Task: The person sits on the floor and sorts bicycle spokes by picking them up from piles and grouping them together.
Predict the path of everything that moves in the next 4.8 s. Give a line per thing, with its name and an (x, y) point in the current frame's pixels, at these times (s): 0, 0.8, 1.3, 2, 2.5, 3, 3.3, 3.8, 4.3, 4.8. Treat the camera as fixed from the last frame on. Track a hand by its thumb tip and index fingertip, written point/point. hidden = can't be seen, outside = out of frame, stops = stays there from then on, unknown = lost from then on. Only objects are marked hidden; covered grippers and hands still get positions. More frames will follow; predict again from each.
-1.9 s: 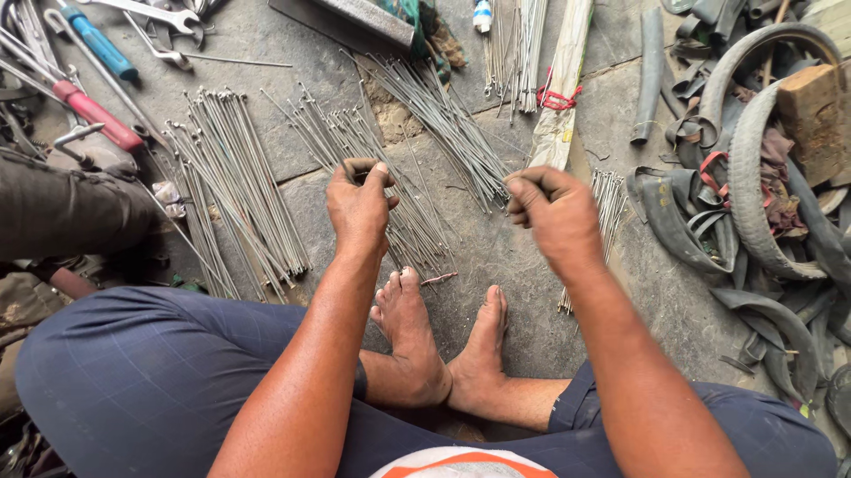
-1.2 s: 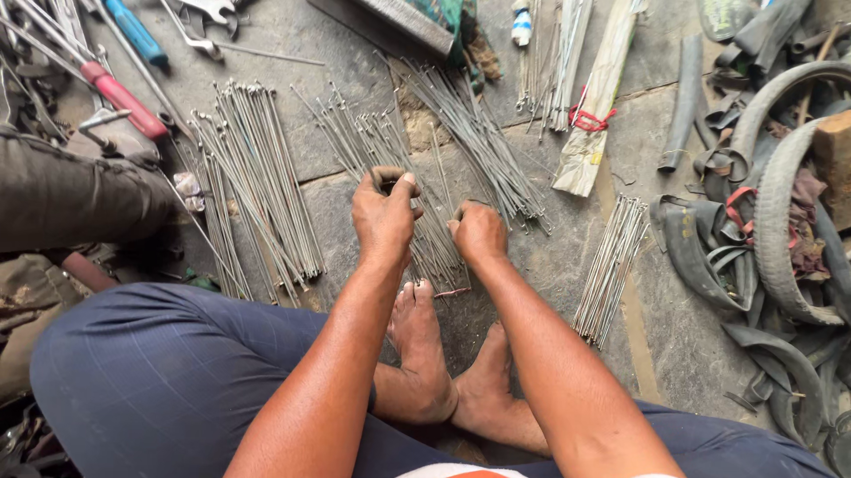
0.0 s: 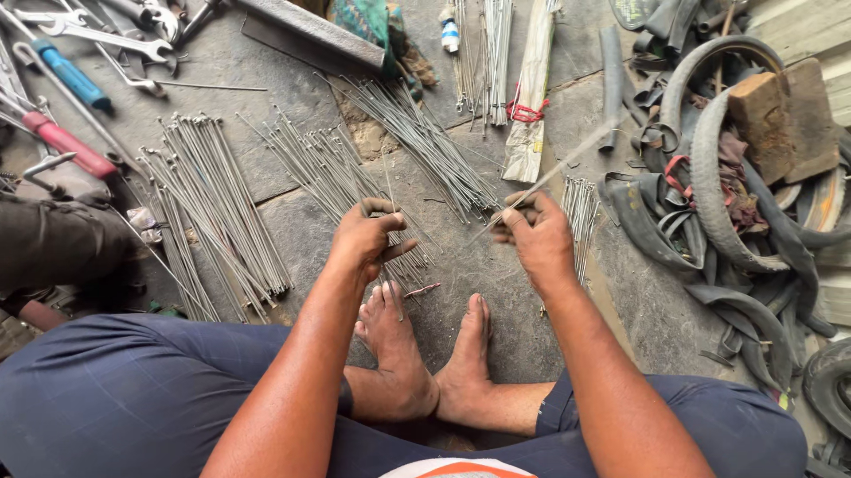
single steel spoke: (535, 189) (486, 188) (558, 205) hidden hidden hidden hidden hidden hidden hidden
single dark steel spoke: (368, 219) (375, 228) (381, 256) (390, 250) (412, 254) (418, 257) (422, 251) (428, 249) (435, 255) hidden
single thin steel spoke: hidden hidden hidden hidden (474, 232) (435, 267) (436, 275) (441, 279) (440, 255) (453, 217)
left hand: (402, 216)/(393, 209) (406, 220)/(400, 216) (406, 228)/(401, 220) (426, 232)/(421, 226) (408, 218)/(426, 213) (418, 218)/(435, 211) (416, 215)/(435, 212) (418, 218)/(442, 214) (440, 230)/(458, 220) (401, 219)/(397, 212)
right hand: (508, 213)/(508, 203) (470, 235)/(464, 232) (543, 236)/(537, 234) (487, 227)/(485, 228) (463, 213)/(463, 223) (425, 266)/(429, 267) (426, 269)/(428, 263) (434, 271)/(429, 262) (439, 253)/(433, 255) (445, 230)/(440, 234)

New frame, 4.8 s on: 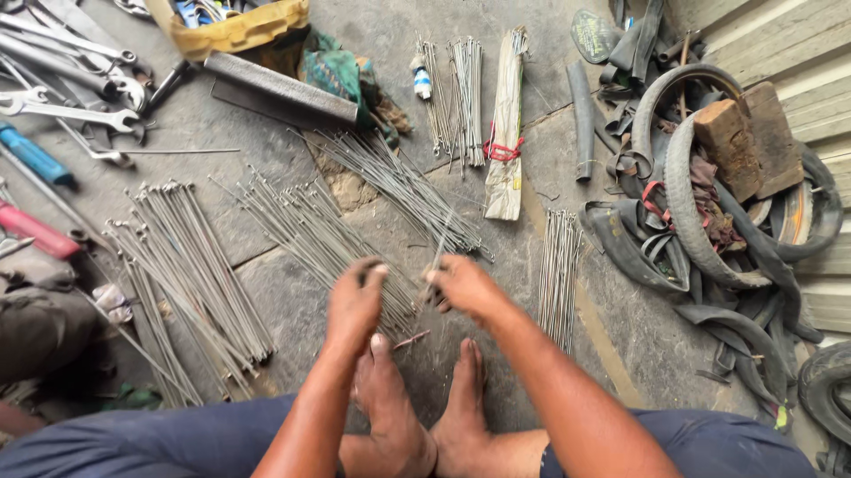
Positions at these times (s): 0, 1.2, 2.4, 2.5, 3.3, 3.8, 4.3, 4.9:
loose bunch of steel spokes: (323, 246) (323, 246) (323, 246) (323, 246) (345, 240) (331, 238) (341, 247) (342, 255)
left hand: (382, 269)/(378, 260) (314, 259)/(296, 226) (326, 252)/(303, 226) stops
right hand: (428, 273)/(424, 276) (410, 176)/(406, 171) (360, 208)/(371, 194) (362, 207)/(370, 197) (357, 213)/(363, 207) (336, 233)/(338, 216) (345, 220)/(338, 213) (328, 203)/(330, 198)

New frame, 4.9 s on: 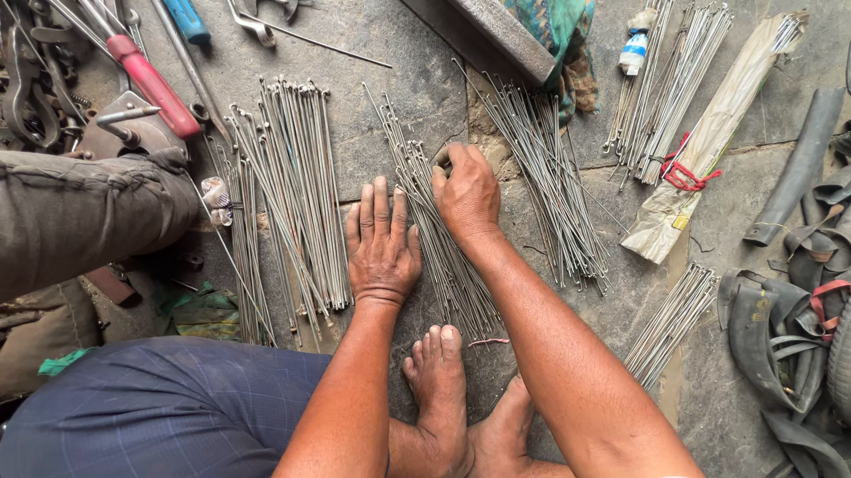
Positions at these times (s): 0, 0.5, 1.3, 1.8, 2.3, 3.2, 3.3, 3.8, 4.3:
small spoke nipple: (440, 163) (458, 200) (462, 213) (484, 216) hidden hidden hidden hidden hidden
left hand: (413, 228)/(397, 189) (413, 228)/(397, 191) (412, 227)/(396, 188) (411, 227)/(395, 188) (406, 224)/(391, 185) (477, 241)/(472, 224) (522, 294)/(519, 265) (528, 414)/(529, 379) (504, 383)/(504, 353)
right hand: (437, 170)/(443, 165) (458, 208)/(494, 159) (462, 216)/(464, 197) (487, 224)/(491, 208) (490, 285)/(483, 270) (625, 394)/(622, 390) (622, 395)/(619, 392) (613, 394)/(611, 393) (617, 394)/(618, 392)

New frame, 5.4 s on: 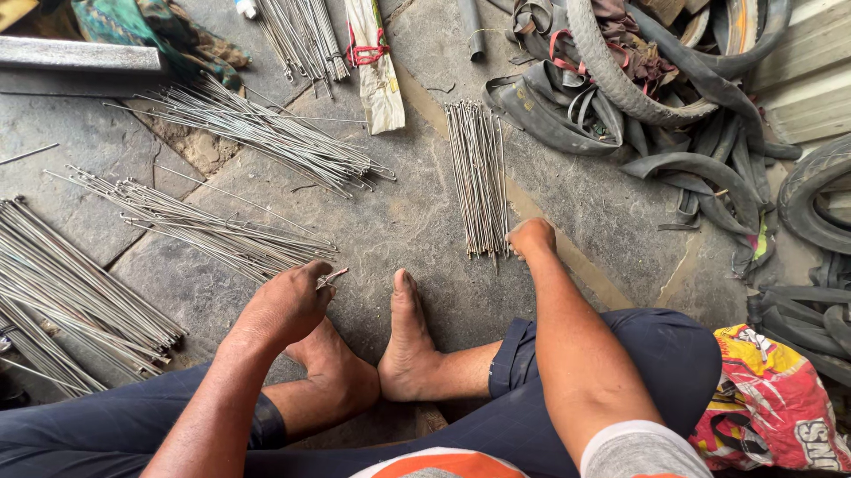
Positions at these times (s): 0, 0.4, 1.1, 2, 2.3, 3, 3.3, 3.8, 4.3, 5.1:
single shiny steel spoke: hidden (511, 172) (323, 312) (334, 304) (333, 305) (336, 304) (334, 307) (334, 307) (326, 312) (316, 315)
left hand: (332, 291)/(325, 269) (337, 284)/(332, 261) (381, 287)/(396, 259) (402, 285)/(414, 264) (404, 286)/(416, 267) (402, 287)/(413, 270) (402, 289)/(414, 270) (401, 289)/(415, 269) stops
right hand: (509, 235)/(511, 241) (513, 222)/(525, 221) (475, 227)/(463, 221) (458, 237)/(461, 270) (451, 245)/(442, 237) (456, 247)/(434, 239) (443, 250)/(431, 240) (445, 243)/(434, 232) (449, 249)/(433, 233) (441, 257)/(431, 237)

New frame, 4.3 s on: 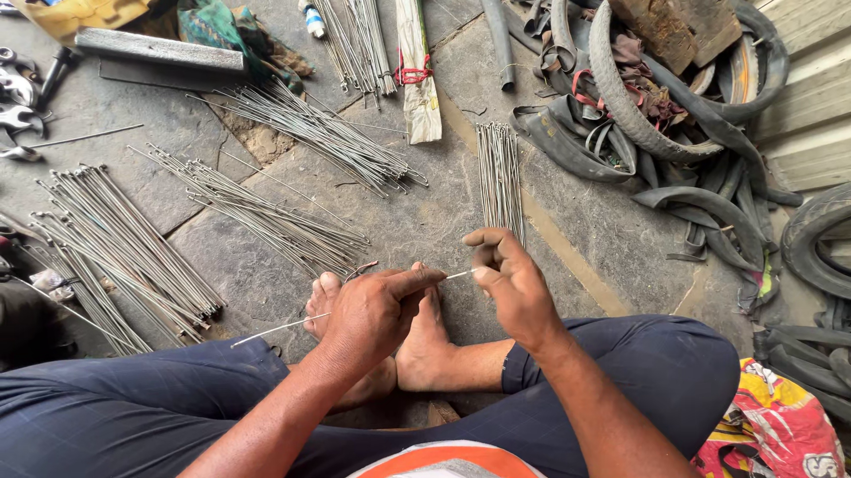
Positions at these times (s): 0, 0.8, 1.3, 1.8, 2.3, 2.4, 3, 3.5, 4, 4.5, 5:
loose bunch of steel spokes: (258, 212) (258, 212) (258, 212) (258, 212) (258, 212) (258, 212) (258, 212) (225, 196) (227, 191) (244, 200) (244, 200)
single shiny steel spoke: (356, 307) (345, 309) (348, 311) (448, 226) (502, 180) (510, 173) hidden hidden hidden hidden hidden
left hand: (423, 294)/(441, 274) (423, 294)/(437, 278) (420, 299)/(421, 287) (384, 316)/(377, 322) (407, 315)/(411, 303) (395, 327)/(395, 327) (368, 311)/(363, 316) (357, 286)/(358, 291) (315, 251)/(310, 249) (300, 253)/(269, 230) (300, 257)/(270, 234)
right hand: (480, 260)/(466, 244) (469, 268)/(462, 249) (466, 281)/(460, 268) (411, 327)/(408, 310) (508, 224)/(517, 230) (520, 224)/(526, 226) (377, 231)/(380, 217) (252, 209)/(268, 183) (284, 185)/(282, 169) (335, 156)/(341, 134) (310, 175)/(320, 133)

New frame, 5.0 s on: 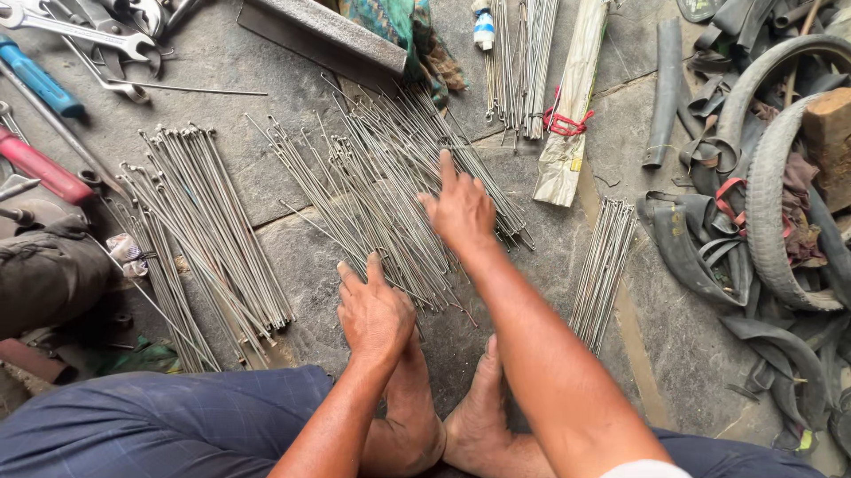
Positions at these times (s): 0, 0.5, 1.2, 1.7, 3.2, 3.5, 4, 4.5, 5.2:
loose bunch of steel spokes: (366, 219) (366, 219) (366, 219) (366, 219) (352, 200) (358, 191) (406, 175) (404, 186) (404, 186)
bunch of bluish-grey spokes: (432, 166) (427, 177) (397, 187) (411, 191) (428, 184) stops
left hand: (392, 289)/(368, 253) (394, 287)/(369, 251) (393, 286)/(369, 251) (391, 286)/(372, 248) (340, 235)/(340, 224) (287, 234)/(286, 243) (255, 149)/(261, 148) (263, 152)/(254, 127) (236, 175)/(238, 172)
right hand: (421, 196)/(447, 155) (419, 186)/(428, 169) (429, 207)/(439, 198) (451, 186)/(454, 179) (400, 288)/(390, 266) (374, 266)/(351, 243) (416, 241)/(397, 209) (395, 263)/(381, 231) (386, 272)/(374, 239)

